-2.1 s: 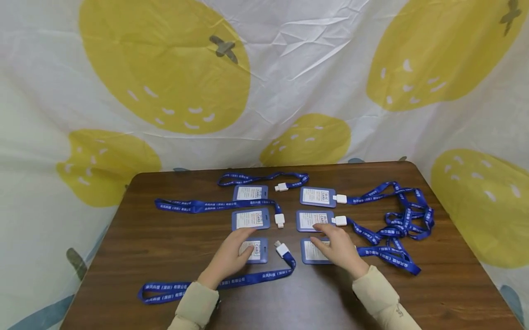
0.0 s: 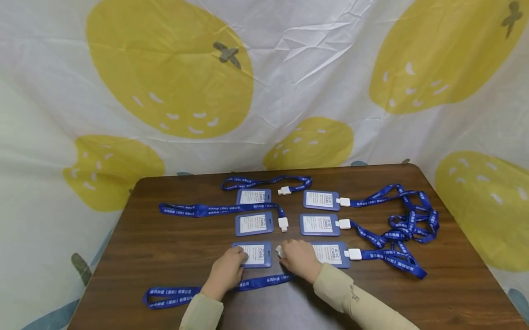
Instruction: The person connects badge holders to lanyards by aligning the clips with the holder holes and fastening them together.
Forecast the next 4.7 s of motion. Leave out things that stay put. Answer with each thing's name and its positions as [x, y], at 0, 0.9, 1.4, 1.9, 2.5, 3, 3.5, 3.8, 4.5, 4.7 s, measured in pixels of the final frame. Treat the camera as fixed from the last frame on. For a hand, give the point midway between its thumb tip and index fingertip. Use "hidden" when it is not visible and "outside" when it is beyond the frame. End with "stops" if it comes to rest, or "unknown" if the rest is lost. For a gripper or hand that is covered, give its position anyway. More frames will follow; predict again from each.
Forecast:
blue badge holder: [252, 255] [253, 254] [254, 254] [254, 254] [253, 253] [261, 256] [265, 256] [262, 252] [259, 249] [259, 249]
left hand: [242, 255] [244, 256] [244, 253] [244, 255] [244, 254] [252, 255] [254, 257] [251, 253] [249, 246] [249, 247]

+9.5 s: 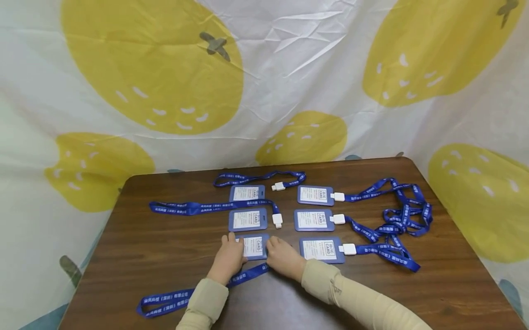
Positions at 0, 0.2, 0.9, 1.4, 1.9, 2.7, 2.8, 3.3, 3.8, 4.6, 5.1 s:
blue lanyard with white clip: [211, 207] [211, 207] [211, 207] [211, 207] [211, 207] [214, 207] [215, 206] [219, 205] [222, 203] stops
left hand: [242, 243] [242, 244] [241, 239] [239, 223] [235, 214] [240, 213] stops
right hand: [268, 246] [269, 245] [279, 226] [274, 212] [271, 215] [272, 214] [271, 214] [270, 213] stops

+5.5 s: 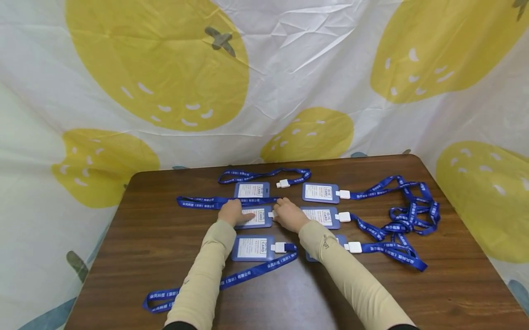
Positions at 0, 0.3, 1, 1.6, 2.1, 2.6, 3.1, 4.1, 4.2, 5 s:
left hand: [245, 209] [245, 209] [244, 209] [244, 209] [242, 210] [236, 204] [234, 196] [246, 191] stops
right hand: [270, 212] [270, 213] [271, 214] [271, 214] [271, 212] [279, 197] [284, 188] [278, 183] [278, 184] [272, 190]

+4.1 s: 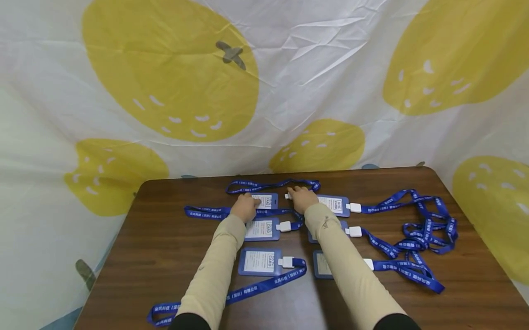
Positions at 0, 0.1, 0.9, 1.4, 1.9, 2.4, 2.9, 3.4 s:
right hand: [286, 192] [286, 194] [280, 199] [276, 199] [276, 200] [278, 200] [276, 201] [287, 196]

